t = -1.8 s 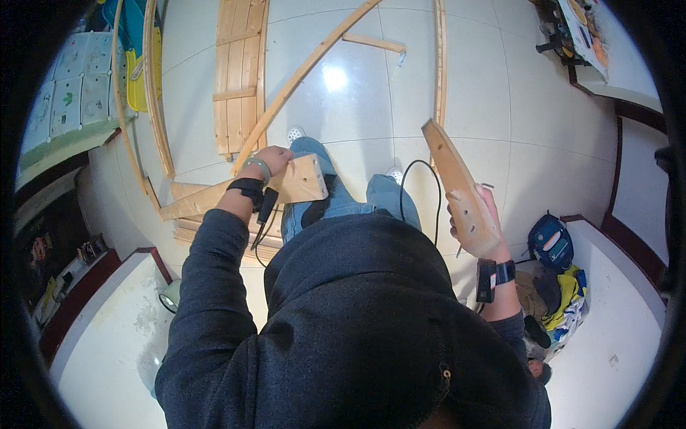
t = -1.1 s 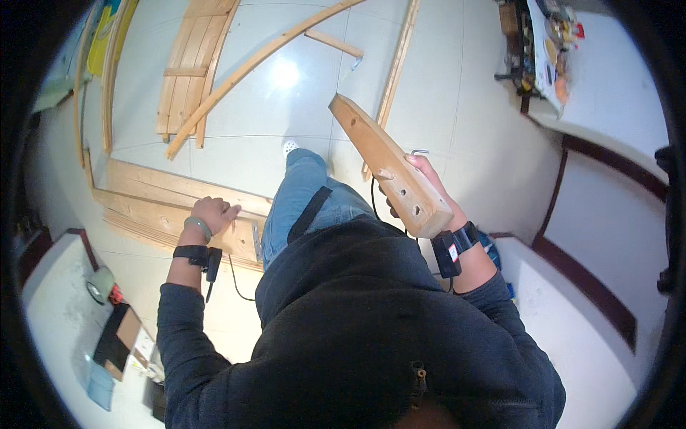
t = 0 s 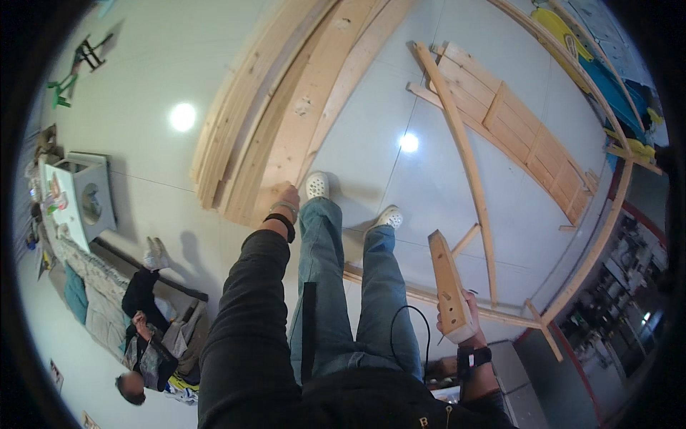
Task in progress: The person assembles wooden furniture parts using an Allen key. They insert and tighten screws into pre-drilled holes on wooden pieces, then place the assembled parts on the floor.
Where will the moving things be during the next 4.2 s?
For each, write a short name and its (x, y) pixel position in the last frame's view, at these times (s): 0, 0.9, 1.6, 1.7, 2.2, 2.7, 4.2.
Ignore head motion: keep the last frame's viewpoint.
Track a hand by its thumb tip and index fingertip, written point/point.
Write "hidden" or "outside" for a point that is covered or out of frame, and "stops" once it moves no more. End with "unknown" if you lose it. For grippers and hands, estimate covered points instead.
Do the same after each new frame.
short tapered wooden leg: (450, 290) (381, 231) (334, 204) (330, 204) (347, 164) (358, 171) (622, 87)
long wooden rail with attached leg: (311, 91) (281, 117) (320, 54) stops
metal Allen key: (473, 292) hidden (357, 200) (345, 195) (327, 156) hidden hidden
left hand: (292, 207)/(289, 203) (266, 176)/(266, 173) (289, 194)/(289, 191) (260, 218)/(258, 215) outside outside unknown
right hand: (467, 290)/(444, 294) (400, 238)/(394, 257) (347, 205)/(340, 223) (338, 202)/(334, 219) (328, 168)/(333, 186) (460, 342)/(380, 305) unknown

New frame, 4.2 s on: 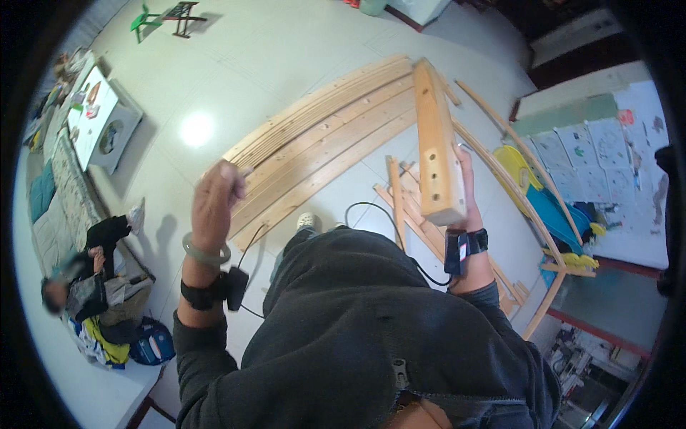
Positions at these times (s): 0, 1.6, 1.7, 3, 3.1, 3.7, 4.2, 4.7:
short tapered wooden leg: (437, 145) (282, 213) (280, 213) (253, 183) (257, 183) stops
metal Allen key: (461, 145) (424, 236) (427, 239) (403, 265) (401, 262) (399, 242) (423, 244) (492, 202)
left hand: (229, 168)/(240, 180) (280, 237)/(275, 248) (278, 238)/(272, 248) (229, 215)/(230, 219) (232, 214)/(230, 216) (262, 261)/(258, 263) (237, 220)/(240, 214) (291, 132)/(287, 128)
right hand: (454, 145)/(422, 149) (426, 234)/(421, 239) (428, 238)/(423, 244) (403, 259)/(404, 266) (401, 257)/(404, 264) (397, 243)/(398, 251) (423, 244)/(420, 246) (492, 207)/(488, 205)

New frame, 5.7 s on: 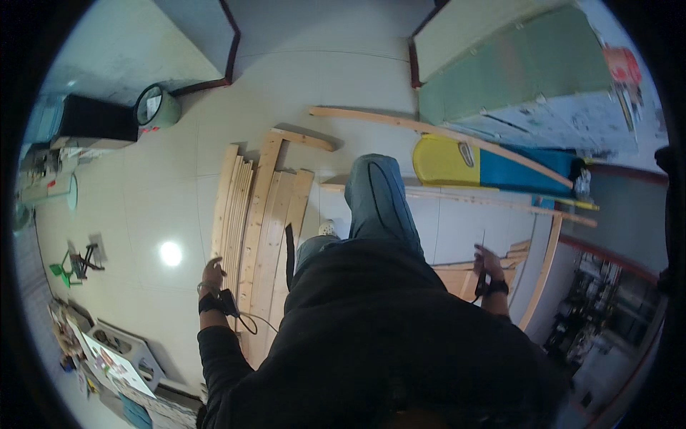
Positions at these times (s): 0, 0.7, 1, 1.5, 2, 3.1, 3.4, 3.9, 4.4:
long wooden rail with attached leg: (254, 220) (254, 220) (254, 220) (267, 217) (271, 229) (261, 253) (244, 315) (265, 388) (274, 371)
metal Allen key: (483, 238) (350, 155) (310, 135) (312, 145) hidden (243, 174) (158, 127) (166, 320) (159, 415)
metal screw: hidden hidden hidden hidden hidden hidden hidden (183, 387) (211, 428)
left hand: (218, 266)/(221, 260) (370, 230)/(365, 233) (370, 214)/(367, 215) (368, 217)/(364, 216) (360, 209)/(358, 211) (294, 168)/(268, 158) (199, 308)/(172, 304) outside outside
right hand: (479, 247)/(474, 250) (333, 118)/(340, 116) (313, 132)/(325, 132) (316, 144)/(317, 135) (310, 139)/(314, 129) (232, 164)/(260, 139) (168, 114)/(186, 121) (156, 285)/(165, 295) (219, 409)/(165, 402)

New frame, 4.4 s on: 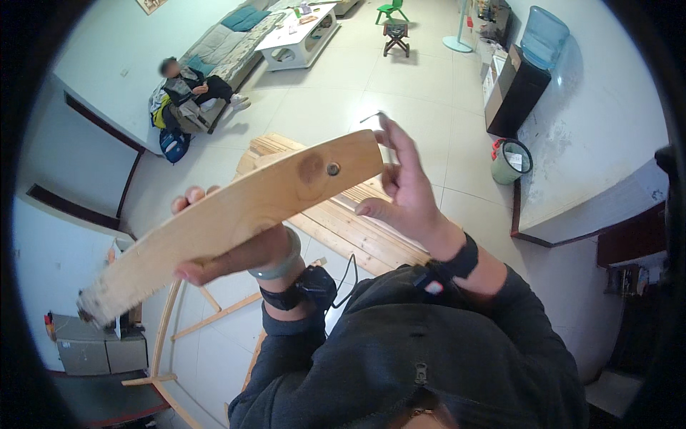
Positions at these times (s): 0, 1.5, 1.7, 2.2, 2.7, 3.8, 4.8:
long wooden rail with attached leg: (257, 198) (346, 240) (342, 238) (307, 215) (395, 279) (382, 276) (383, 284)
metal Allen key: (372, 117) (405, 273) (401, 265) (375, 265) (452, 262) (439, 270) (439, 271)
metal screw: (333, 168) hidden (416, 282) (392, 288) (428, 262) (429, 259) (425, 266)
left hand: (175, 284)/(181, 201) (343, 270)/(380, 285) (362, 282)/(376, 290) (360, 235)/(383, 210) (436, 247)/(431, 225) (439, 216)/(435, 226) (437, 233)/(429, 235)
right hand: (360, 201)/(377, 133) (426, 282)/(398, 266) (422, 278)/(390, 260) (406, 273)/(366, 252) (469, 264)/(462, 268) (454, 272)/(447, 284) (444, 275)/(445, 275)

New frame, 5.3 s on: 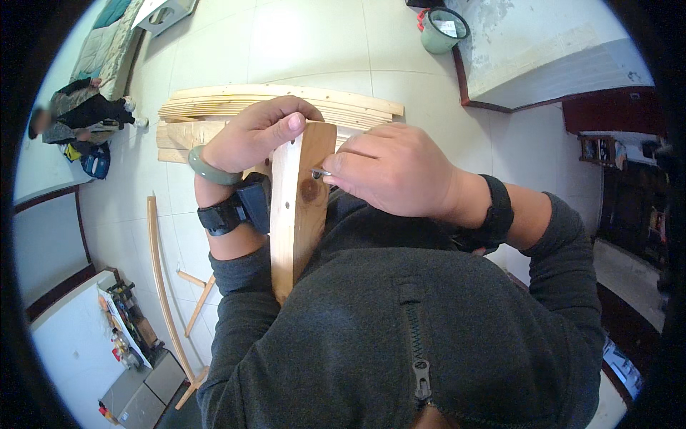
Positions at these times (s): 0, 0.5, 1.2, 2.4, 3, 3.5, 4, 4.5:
long wooden rail with attached leg: (297, 204) (298, 210) (294, 192) (207, 175) (185, 219) (249, 238) (238, 175) (247, 158)
metal Allen key: (325, 173) (327, 184) (346, 76) (231, 168) (116, 114) (185, 222) (266, 111) (237, 44)
metal screw: (316, 174) (317, 181) (316, 157) (198, 127) (148, 185) (208, 209) (237, 92) (235, 71)
left hand: (301, 118)/(314, 123) (306, 122)/(317, 128) (313, 100)/(319, 113) (167, 86)/(213, 71) (111, 149)/(159, 98) (255, 120)/(265, 110) (241, 36)/(252, 46) (247, 16)/(254, 20)
right hand: (344, 186)/(338, 171) (342, 196)/(341, 181) (343, 152)/(346, 136) (264, 227)/(245, 203) (111, 129)/(116, 103) (220, 192)/(204, 194) (268, 165)/(288, 158) (227, 15)/(218, 13)

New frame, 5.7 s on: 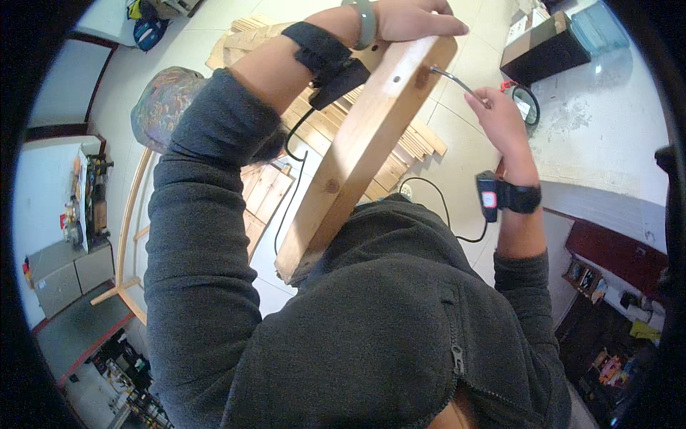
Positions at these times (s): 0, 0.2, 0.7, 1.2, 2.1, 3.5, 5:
metal Allen key: (461, 85) (468, 92) (475, 64) (442, 117) (431, 125) (429, 88) (441, 62)
metal screw: (434, 70) (444, 73) (443, 97) (425, 97) (426, 95) hidden (424, 110)
left hand: (463, 31)/(445, 25) (471, 37)/(451, 32) (468, 58)/(459, 53) (448, 51)/(437, 54) (457, 59)/(429, 69) (450, 69)/(432, 78) (438, 76)/(438, 63)
right hand: (469, 94)/(470, 102) (479, 107)/(469, 115) (484, 37)/(470, 30) (430, 162)/(433, 155) (419, 166)/(411, 158) (425, 103)/(420, 94) (434, 93)/(434, 75)

